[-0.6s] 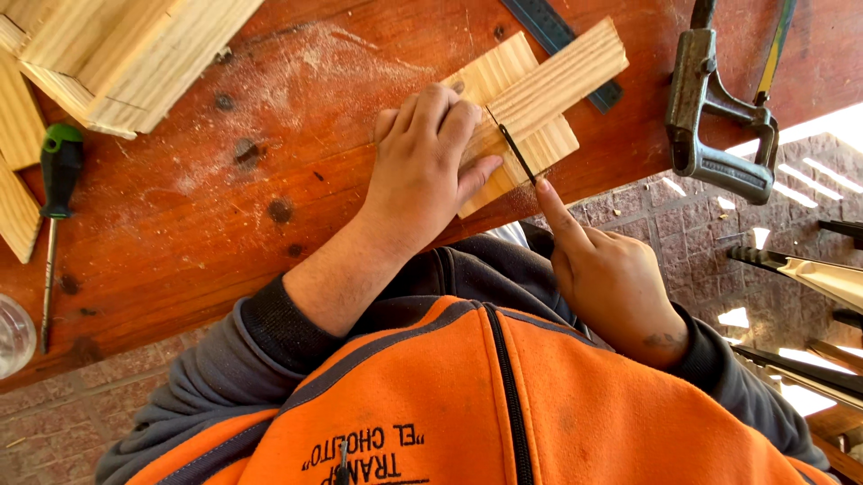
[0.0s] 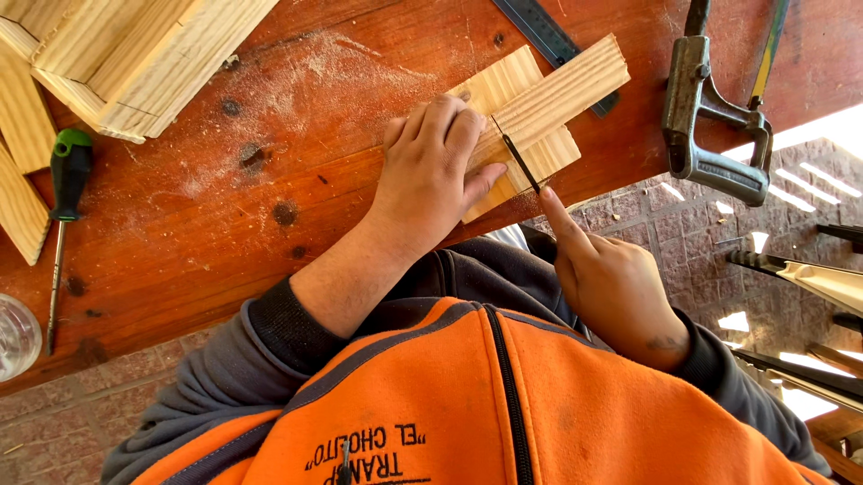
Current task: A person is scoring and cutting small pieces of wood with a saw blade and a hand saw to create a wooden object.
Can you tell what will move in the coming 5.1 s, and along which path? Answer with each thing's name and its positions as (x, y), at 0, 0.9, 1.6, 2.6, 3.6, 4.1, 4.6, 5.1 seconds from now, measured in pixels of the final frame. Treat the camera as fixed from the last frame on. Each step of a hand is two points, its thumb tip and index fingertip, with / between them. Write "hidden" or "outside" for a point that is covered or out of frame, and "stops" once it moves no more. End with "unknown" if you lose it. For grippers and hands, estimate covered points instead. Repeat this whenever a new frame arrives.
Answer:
dark hacksaw blade: (525, 166) (512, 148) (511, 134) (622, 176) (510, 144) stops
narrow pine wood strip: (537, 109) (538, 115) (547, 126) (540, 150) (541, 127) (539, 126) (545, 131) (547, 138)
square pine wood board: (502, 105) (501, 106) (512, 106) (508, 125) (507, 118) (503, 116) (506, 121) (511, 124)
left hand: (504, 163)/(472, 128) (502, 166)/(477, 136) (506, 175)/(490, 138) (494, 205)/(482, 178) (502, 186)/(481, 137) (498, 185)/(483, 144) (497, 182)/(483, 143) (506, 187)/(487, 151)
right hand: (559, 242)/(544, 189) (550, 226)/(532, 171) (542, 217)/(530, 163) (626, 206)/(650, 131) (552, 234)/(531, 182) (552, 237)/(525, 190) (558, 245)/(532, 198) (556, 239)/(534, 194)

